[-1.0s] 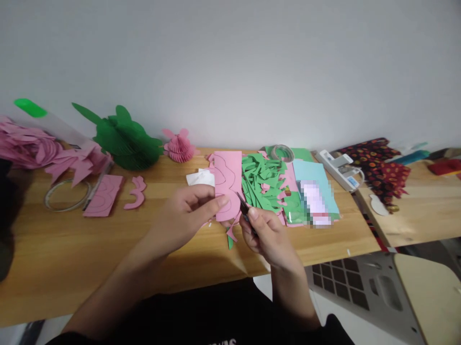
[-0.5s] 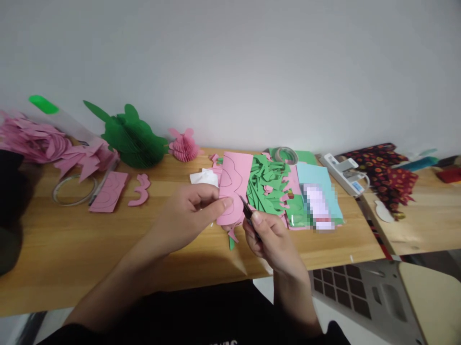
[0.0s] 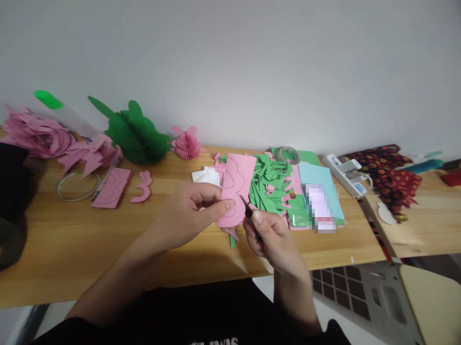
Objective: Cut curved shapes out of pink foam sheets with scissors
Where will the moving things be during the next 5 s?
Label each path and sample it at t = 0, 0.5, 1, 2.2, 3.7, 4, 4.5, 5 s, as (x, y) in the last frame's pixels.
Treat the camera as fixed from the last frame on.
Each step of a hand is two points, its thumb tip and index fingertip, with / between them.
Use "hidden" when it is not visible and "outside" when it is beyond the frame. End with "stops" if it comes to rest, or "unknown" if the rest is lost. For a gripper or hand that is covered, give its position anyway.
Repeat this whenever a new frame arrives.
pink foam sheet with drawn curves: (236, 190) (234, 191) (233, 194) (232, 198) (225, 178) (218, 170) (227, 204) (225, 186)
small black scissors: (249, 212) (246, 213) (244, 214) (243, 218) (240, 214) (263, 201) (258, 201) (256, 211)
left hand: (229, 201)/(220, 222) (228, 205)/(216, 227) (228, 207)/(209, 226) (226, 211)/(208, 227) (227, 190)/(220, 206) (221, 180)/(214, 198) (231, 195)/(229, 200) (232, 180)/(218, 186)
right hand: (253, 210)/(254, 240) (249, 214)/(253, 240) (248, 213)/(252, 242) (247, 219)/(256, 244) (244, 216)/(255, 242) (269, 194)/(253, 218) (233, 203)/(239, 208) (260, 207)/(243, 229)

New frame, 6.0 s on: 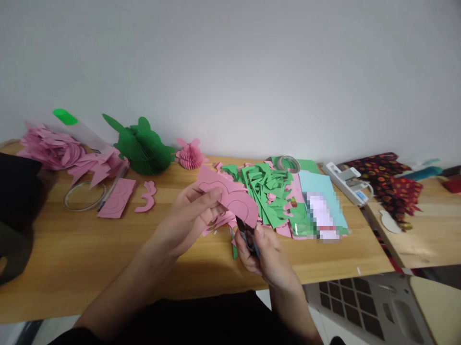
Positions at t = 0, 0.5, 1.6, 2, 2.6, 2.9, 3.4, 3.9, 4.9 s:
pink foam sheet with drawn curves: (228, 196) (238, 206) (240, 204) (240, 203) (240, 203) (239, 204) (236, 204) (235, 211) (234, 212)
small black scissors: (248, 237) (254, 245) (248, 231) (248, 230) (248, 230) (248, 233) (248, 238) (249, 241) (243, 208)
left hand: (228, 189)/(218, 197) (237, 197)/(232, 200) (240, 197)/(235, 203) (240, 196)/(236, 200) (239, 194)/(232, 202) (237, 197)/(228, 202) (233, 199)/(227, 200) (234, 205)/(229, 207) (232, 196)/(228, 215)
right hand: (253, 223)/(243, 251) (259, 218)/(244, 248) (248, 215)/(241, 237) (247, 215)/(242, 238) (248, 213)/(242, 237) (249, 213)/(243, 238) (244, 215)/(242, 242) (241, 220)/(244, 245) (244, 215)/(246, 245)

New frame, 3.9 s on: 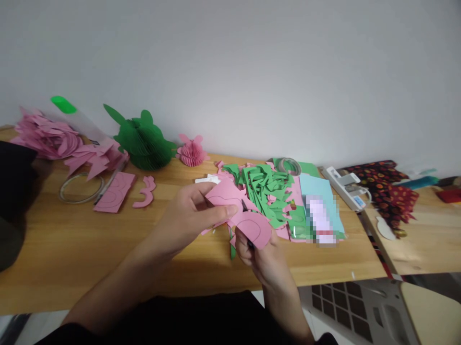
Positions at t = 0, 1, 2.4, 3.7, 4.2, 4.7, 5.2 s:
pink foam sheet with drawn curves: (238, 212) (237, 213) (232, 219) (224, 220) (224, 223) (224, 225) (224, 228)
small black scissors: (250, 243) (245, 209) (244, 218) stops
left hand: (238, 206)/(232, 208) (236, 197)/(231, 216) (232, 201)/(224, 215) (227, 202)/(219, 220) (227, 204)/(215, 222) (229, 206)/(217, 223) (230, 210)/(220, 225)

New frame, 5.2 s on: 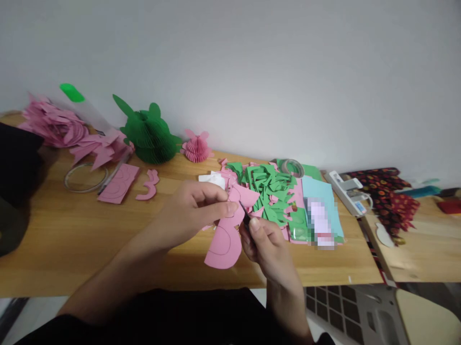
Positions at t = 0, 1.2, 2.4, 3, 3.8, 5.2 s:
pink foam sheet with drawn curves: (229, 224) (240, 245) (239, 246) (241, 243) (241, 238) (243, 242)
small black scissors: (246, 218) (248, 217) (245, 216) (246, 213) (244, 208) (243, 208)
left hand: (236, 207)/(225, 221) (241, 219)/(232, 242) (242, 219)/(231, 241) (244, 217)/(233, 236) (241, 211)/(230, 232) (238, 211)/(228, 229)
right hand: (250, 218)/(250, 247) (252, 218)/(249, 248) (249, 216)/(245, 247) (249, 212)/(241, 243) (248, 209)/(239, 238) (251, 213)/(240, 241)

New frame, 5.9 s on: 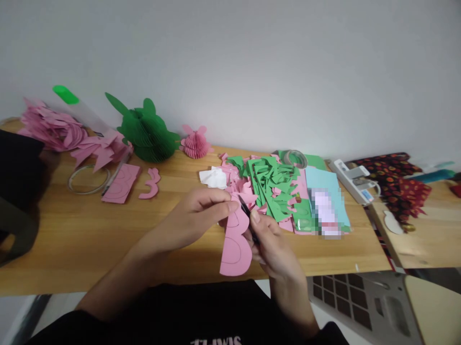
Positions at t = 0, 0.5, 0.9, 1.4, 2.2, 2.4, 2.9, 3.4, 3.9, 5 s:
pink foam sheet with drawn curves: (236, 238) (228, 239) (218, 237) (225, 236) (255, 210) (256, 195) (248, 181) (249, 159) stops
small black scissors: (246, 211) (246, 216) (245, 218) (248, 217) (281, 200) (280, 196) (287, 186) (265, 189) (270, 180) (269, 182)
left hand: (238, 203)/(221, 222) (236, 204)/(221, 227) (235, 203)/(217, 228) (241, 203)/(226, 229) (266, 184)/(249, 200) (261, 171)/(253, 185) (252, 184)/(251, 194) (266, 168)/(260, 174) (262, 164)/(260, 174) (261, 167)/(257, 180)
right hand: (251, 208)/(252, 241) (252, 211)/(253, 245) (251, 213)/(253, 243) (253, 211)/(254, 242) (287, 192)/(274, 216) (273, 197)/(266, 210) (276, 185)/(265, 193) (276, 184)/(257, 206) (282, 174)/(260, 204) (281, 176)/(258, 206)

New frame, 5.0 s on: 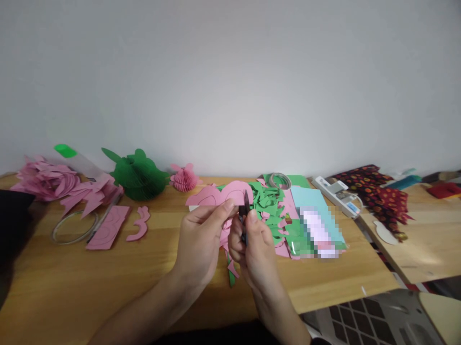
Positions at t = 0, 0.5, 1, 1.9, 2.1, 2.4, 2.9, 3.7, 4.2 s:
pink foam sheet with drawn curves: (221, 196) (220, 193) (220, 193) (220, 197) (219, 198) (219, 196) (217, 196) (200, 188) (198, 193)
small black scissors: (245, 213) (244, 212) (242, 215) (243, 217) (241, 218) (240, 217) (237, 223) (218, 218) (216, 219)
left hand: (235, 201)/(232, 213) (235, 199)/(230, 210) (231, 199)/(225, 211) (231, 203)/(226, 217) (229, 204)/(226, 217) (228, 204)/(225, 219) (225, 205)/(220, 219) (209, 203)/(208, 211) (205, 209)/(205, 217)
right hand: (251, 208)/(239, 236) (250, 210)/(241, 238) (248, 212)/(239, 241) (248, 214)/(237, 244) (248, 213)/(237, 243) (246, 215)/(237, 246) (242, 222)/(238, 252) (223, 215)/(221, 246) (219, 217)/(216, 248)

